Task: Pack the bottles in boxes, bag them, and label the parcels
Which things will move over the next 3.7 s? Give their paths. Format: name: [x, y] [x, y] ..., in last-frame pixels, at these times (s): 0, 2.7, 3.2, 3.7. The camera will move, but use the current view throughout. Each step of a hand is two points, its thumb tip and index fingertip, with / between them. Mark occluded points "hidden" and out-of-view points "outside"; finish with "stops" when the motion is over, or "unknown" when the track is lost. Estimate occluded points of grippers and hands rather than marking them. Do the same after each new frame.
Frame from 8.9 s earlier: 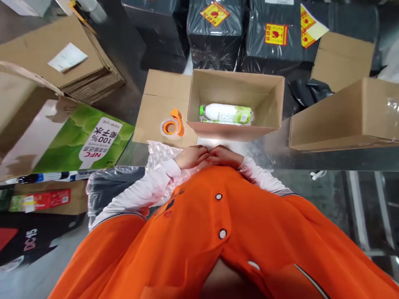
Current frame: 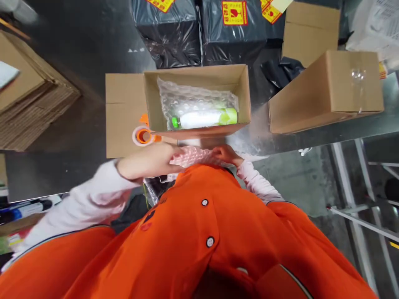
clear bubble wrap sheet: [193, 156] hidden outside [170, 41]
right hand: [210, 155]/[211, 155] [208, 42]/outside [222, 53]/[224, 3] [241, 64]/[254, 46]

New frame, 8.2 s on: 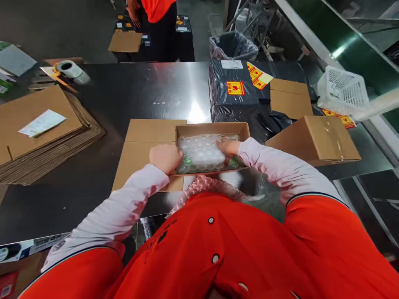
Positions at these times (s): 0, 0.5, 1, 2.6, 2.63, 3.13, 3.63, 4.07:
small brown cardboard box: [212, 148] [213, 149] [213, 150] [211, 148] [211, 147] [216, 155] [214, 164] [217, 163]
clear bubble wrap sheet: [204, 151] [222, 150] [222, 150] hidden hidden hidden hidden hidden
left hand: [180, 150]/[174, 156] [206, 167]/[193, 165] [202, 170]/[188, 170] [198, 188]/[197, 192] [196, 176]/[195, 177] [225, 135]/[217, 135] [213, 145]/[208, 144] [202, 176]/[193, 151]
right hand: [223, 167]/[216, 139] [240, 132]/[250, 130] [215, 156]/[228, 155] [207, 152]/[206, 143] [208, 153]/[206, 143] [209, 164]/[210, 149] [208, 169]/[210, 154] [204, 164]/[202, 150]

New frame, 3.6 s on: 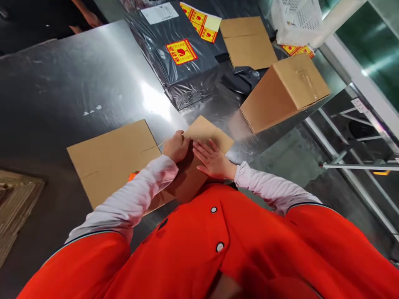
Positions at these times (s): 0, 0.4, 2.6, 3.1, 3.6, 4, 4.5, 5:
small brown cardboard box: [199, 158] [202, 157] [178, 163] [188, 160] [198, 157] [197, 158] [194, 159] [197, 157]
orange tape dispenser: [133, 176] [133, 176] hidden [231, 135] [204, 155] [147, 218] [138, 243] [172, 212]
left hand: [188, 140]/[182, 139] [193, 177]/[169, 155] unknown
right hand: [195, 167]/[190, 151] [188, 164]/[178, 150] [159, 182]/[155, 159] unknown

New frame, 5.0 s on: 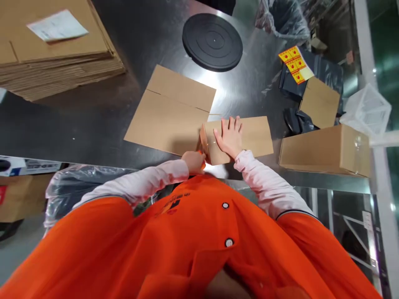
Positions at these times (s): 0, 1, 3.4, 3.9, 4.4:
small brown cardboard box: [237, 140] [231, 131] [283, 127] [287, 134] [287, 134]
orange tape dispenser: [201, 154] [195, 163] hidden [147, 149] [139, 164]
right hand: [215, 128]/[223, 117] [215, 124]/[218, 114] [314, 141]/[310, 138] [207, 139]/[210, 135] [192, 119]/[193, 118]

